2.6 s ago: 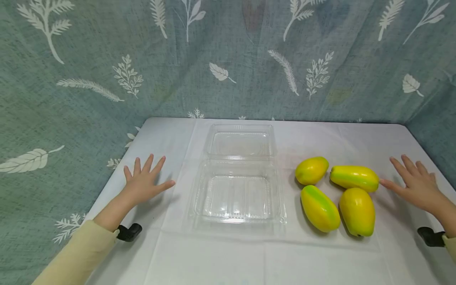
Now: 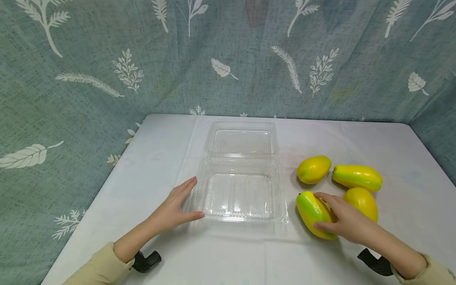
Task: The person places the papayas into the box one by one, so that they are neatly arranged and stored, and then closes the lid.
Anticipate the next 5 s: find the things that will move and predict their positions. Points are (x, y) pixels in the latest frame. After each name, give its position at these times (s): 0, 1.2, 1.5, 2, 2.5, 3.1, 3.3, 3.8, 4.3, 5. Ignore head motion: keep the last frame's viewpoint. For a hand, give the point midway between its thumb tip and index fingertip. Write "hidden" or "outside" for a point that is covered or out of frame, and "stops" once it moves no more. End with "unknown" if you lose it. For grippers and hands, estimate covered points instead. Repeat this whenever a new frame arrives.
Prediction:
yellow papaya with green stripe: (317, 215) (316, 213) (316, 206) (319, 193) (318, 176) (298, 153) (289, 147) (265, 139) (240, 137) (222, 147)
right hand: (303, 209) (303, 206) (304, 200) (310, 188) (309, 171) (290, 150) (280, 143) (258, 135) (233, 136) (215, 146)

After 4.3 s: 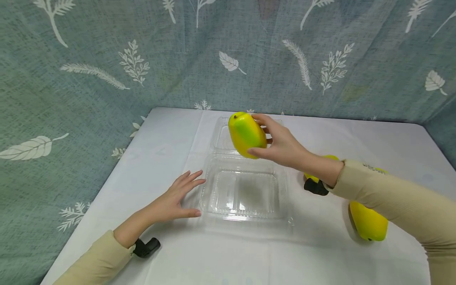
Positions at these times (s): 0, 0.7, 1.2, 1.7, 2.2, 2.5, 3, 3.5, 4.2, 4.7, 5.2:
yellow papaya with green stripe: (247, 135) (229, 145) (224, 160) (224, 164) (224, 169) stops
right hand: (240, 133) (221, 144) (217, 157) (216, 163) (215, 168) (217, 169) (218, 169) (221, 165) (243, 149) (273, 134) (315, 132)

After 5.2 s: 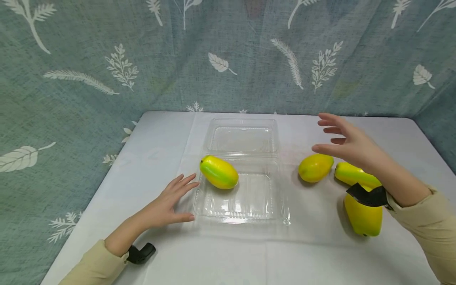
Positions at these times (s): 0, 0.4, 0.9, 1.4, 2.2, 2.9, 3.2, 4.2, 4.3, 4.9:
long yellow-green papaya: (358, 176) (358, 176) (358, 176) (358, 176) (361, 175) (363, 175) (366, 175) (381, 151) (380, 149) (366, 142)
right hand: (305, 130) (343, 141) (356, 148) (350, 157) (347, 165) (353, 165) (356, 167) (372, 142) (373, 140) (360, 133)

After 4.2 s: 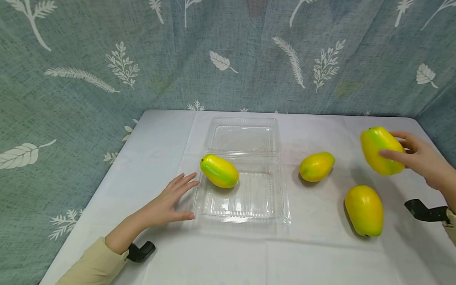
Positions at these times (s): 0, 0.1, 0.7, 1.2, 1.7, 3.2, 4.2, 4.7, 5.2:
long yellow-green papaya: (383, 150) (383, 149) (370, 142) (352, 139) (337, 139) (248, 163) (219, 195) (213, 198) (216, 199)
right hand: (374, 142) (375, 140) (362, 132) (345, 130) (329, 131) (236, 160) (210, 193) (203, 197) (206, 199)

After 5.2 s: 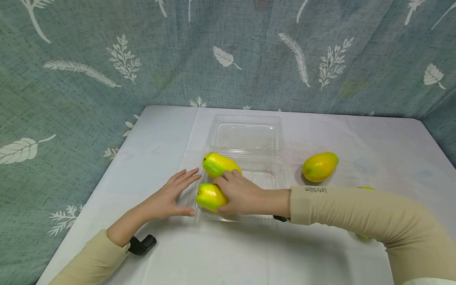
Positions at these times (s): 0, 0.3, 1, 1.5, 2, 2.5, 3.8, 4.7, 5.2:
right hand: (208, 198) (209, 198) (210, 194) (230, 170) (261, 146) (299, 132) (363, 184) (354, 199) (355, 201)

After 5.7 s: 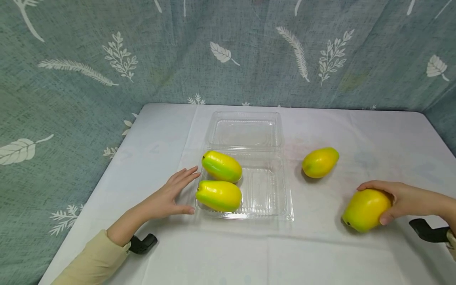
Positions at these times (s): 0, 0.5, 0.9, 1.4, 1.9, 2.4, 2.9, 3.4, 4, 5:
plump yellow papaya: (367, 210) (362, 193) (360, 172) (350, 161) (330, 155) (310, 154) (284, 155) (268, 159) (257, 165) (257, 170)
right hand: (356, 202) (353, 186) (353, 168) (346, 156) (328, 151) (303, 150) (277, 152) (261, 157) (251, 164) (249, 166)

